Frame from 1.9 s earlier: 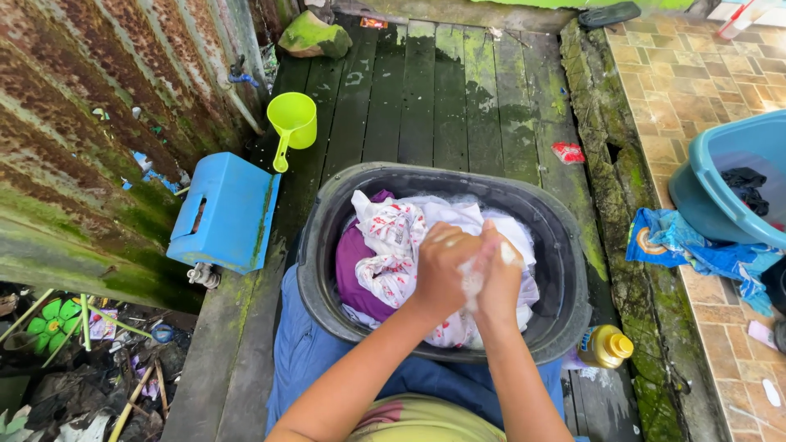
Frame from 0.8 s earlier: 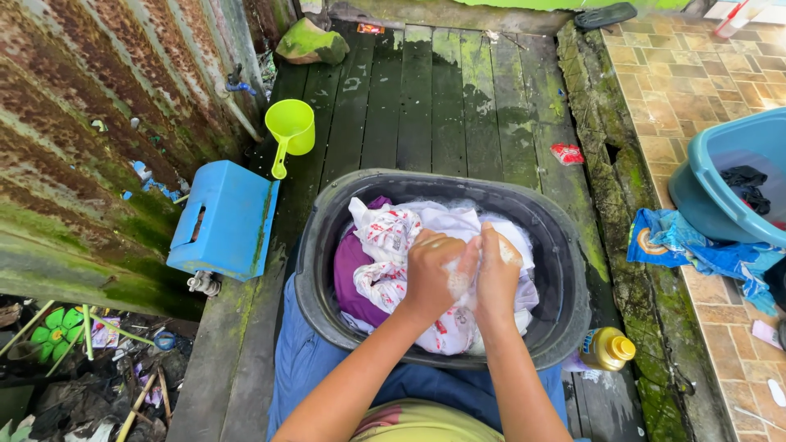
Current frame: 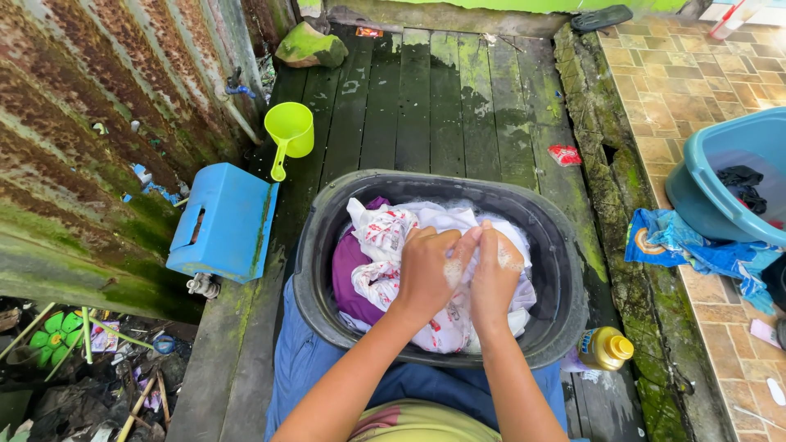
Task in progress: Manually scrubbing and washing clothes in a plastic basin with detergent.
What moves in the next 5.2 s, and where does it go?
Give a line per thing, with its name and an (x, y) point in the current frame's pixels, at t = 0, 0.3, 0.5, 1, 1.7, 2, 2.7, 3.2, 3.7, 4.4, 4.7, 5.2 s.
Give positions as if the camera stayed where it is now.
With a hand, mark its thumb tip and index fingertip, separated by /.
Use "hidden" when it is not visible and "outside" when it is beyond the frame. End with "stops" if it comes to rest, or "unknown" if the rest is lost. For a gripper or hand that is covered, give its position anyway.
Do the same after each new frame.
white garment with red print: (408, 273) (406, 271) (406, 270) (409, 271) (408, 269) (408, 270) (407, 269) (408, 270) (427, 273) (405, 268) (405, 270) (422, 275)
left hand: (476, 238)/(458, 261) (471, 239)/(463, 250) (478, 246)/(468, 262) (466, 233)/(454, 250) (477, 239)/(473, 251) (476, 241)/(461, 265) (487, 255)/(465, 272) (487, 253)/(455, 259) (443, 216)/(426, 232) (465, 237)/(448, 250) (464, 239)/(447, 252) (389, 185)/(373, 214)
right hand: (487, 226)/(473, 246) (482, 221)/(469, 242) (483, 223)/(475, 255) (485, 224)/(470, 247) (488, 225)/(478, 250) (489, 223)/(477, 245) (486, 222)/(478, 257) (478, 218)/(475, 259) (461, 238)/(451, 254) (472, 225)/(459, 243) (470, 227)/(454, 238) (455, 242)/(454, 263)

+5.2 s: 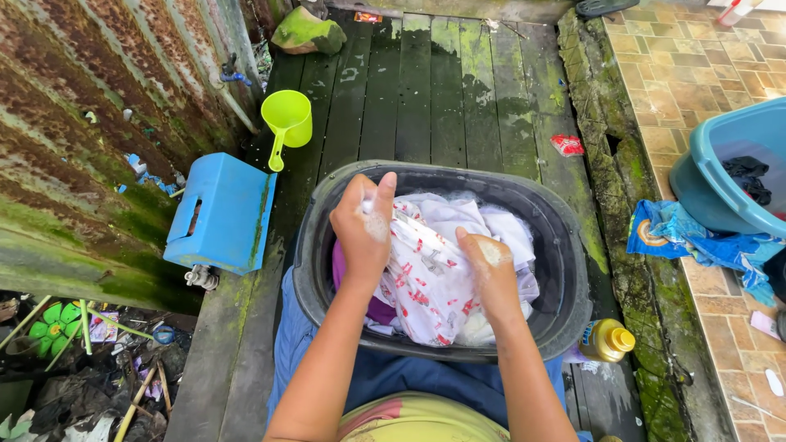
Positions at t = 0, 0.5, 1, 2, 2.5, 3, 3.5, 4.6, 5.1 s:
left hand: (391, 178)/(374, 208) (474, 236)/(456, 258) (455, 227)/(443, 250) (392, 179)/(377, 211) (463, 223)/(458, 240) (462, 230)/(444, 256) (454, 208)/(442, 232) (455, 179)/(436, 189) (449, 156)/(434, 183)
right hand: (458, 236)/(457, 257) (478, 217)/(472, 245) (467, 222)/(452, 241) (459, 232)/(458, 266) (490, 216)/(488, 247) (472, 211)/(459, 245) (466, 212)/(450, 236) (456, 186)/(452, 207) (463, 168)/(461, 195)

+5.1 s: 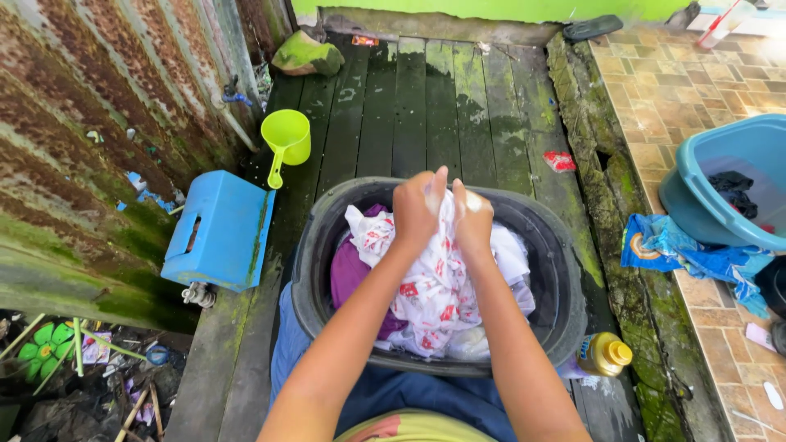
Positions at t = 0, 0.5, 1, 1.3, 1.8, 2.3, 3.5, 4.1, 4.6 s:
left hand: (445, 171)/(430, 197) (463, 191)/(454, 200) (438, 174)/(423, 195) (402, 158)/(391, 186) (420, 164)/(412, 176) (463, 191)/(441, 211) (456, 187)/(447, 207) (398, 156)/(393, 187) (437, 175)/(431, 181)
right hand: (458, 183)/(456, 209) (463, 185)/(450, 207) (448, 191)/(442, 209) (438, 225)/(449, 220) (444, 192)/(444, 186) (464, 181)/(457, 205) (457, 187)/(447, 205) (441, 245)/(442, 222) (478, 184)/(461, 186)

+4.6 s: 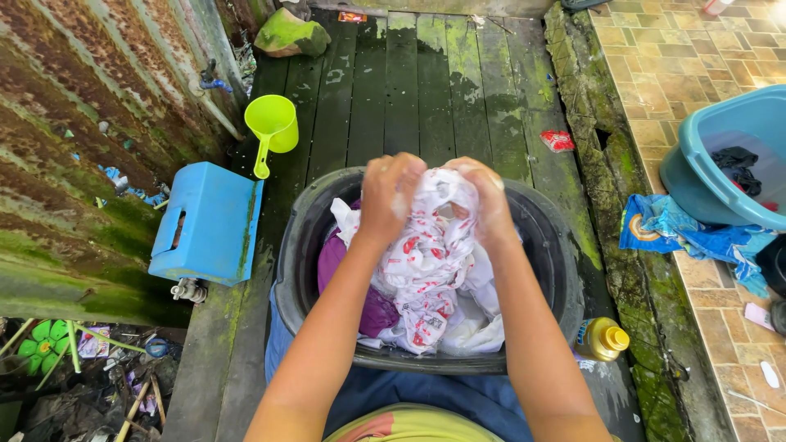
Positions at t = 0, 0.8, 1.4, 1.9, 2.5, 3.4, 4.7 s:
left hand: (421, 164)/(416, 170) (448, 180)/(430, 203) (437, 176)/(424, 195) (465, 195)/(479, 165) (407, 156)/(393, 184) (442, 177)/(422, 168) (421, 184)/(409, 172)
right hand: (468, 171)/(449, 173) (451, 174)/(442, 184) (444, 173)/(436, 181) (440, 190)/(441, 189) (437, 183)/(428, 198) (484, 162)/(486, 146) (451, 174)/(452, 166)

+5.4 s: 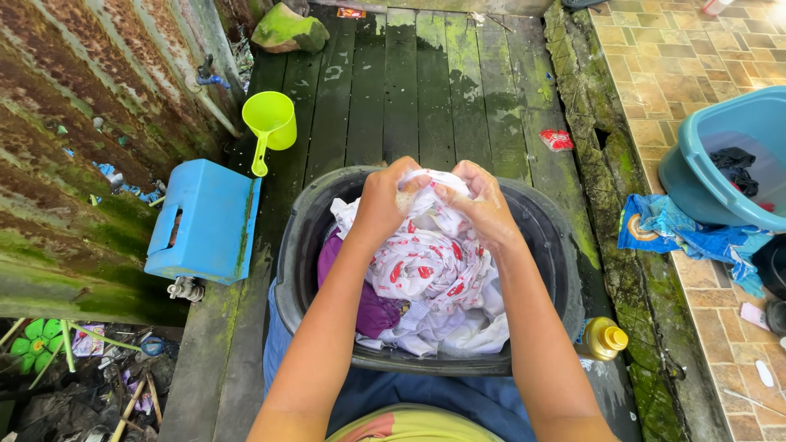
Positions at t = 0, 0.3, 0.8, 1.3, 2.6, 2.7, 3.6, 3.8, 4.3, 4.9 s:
left hand: (426, 179)/(417, 179) (426, 172)/(419, 176) (444, 179)/(427, 196) (459, 192)/(442, 208) (437, 201)/(425, 188) (439, 214)/(425, 203) (403, 157)/(393, 157) (446, 180)/(424, 176) (446, 183)/(430, 189) (446, 179)/(436, 167)
right hand: (438, 188)/(450, 190) (452, 165)/(445, 188) (455, 172)/(440, 182) (457, 174)/(450, 193) (512, 179)/(492, 175) (507, 186)/(493, 183) (439, 175)/(432, 186) (457, 170)/(446, 174) (452, 175)/(440, 179) (457, 171)/(443, 183)

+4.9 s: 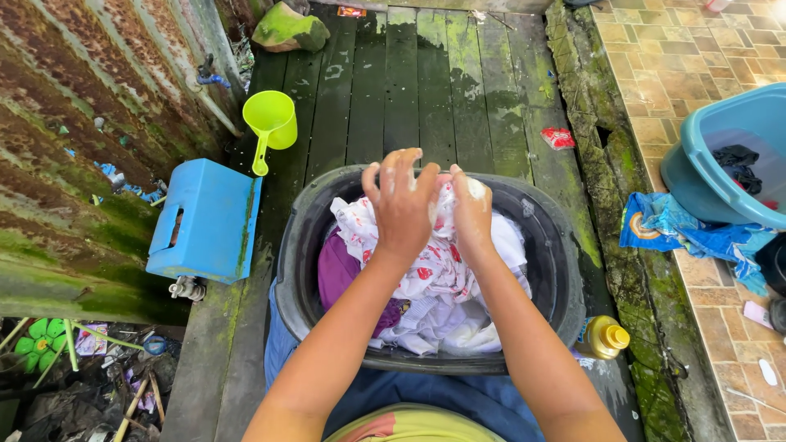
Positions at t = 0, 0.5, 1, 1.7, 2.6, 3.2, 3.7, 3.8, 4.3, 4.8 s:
left hand: (444, 180)/(434, 169) (444, 176)/(414, 190) (379, 146)/(365, 176) (409, 157)/(391, 184) (456, 197)/(441, 202) (439, 178)/(423, 190) (444, 184)/(429, 194) (458, 200)/(446, 197) (432, 173)/(425, 163) (436, 172)/(412, 187)
right hand: (455, 172)/(442, 184) (448, 179)/(442, 193) (435, 229)/(429, 200) (429, 190)/(423, 193) (459, 178)/(451, 189) (449, 175)/(437, 181) (450, 178)/(438, 185) (455, 179)/(447, 189) (462, 170)/(445, 187) (466, 167)/(445, 176)

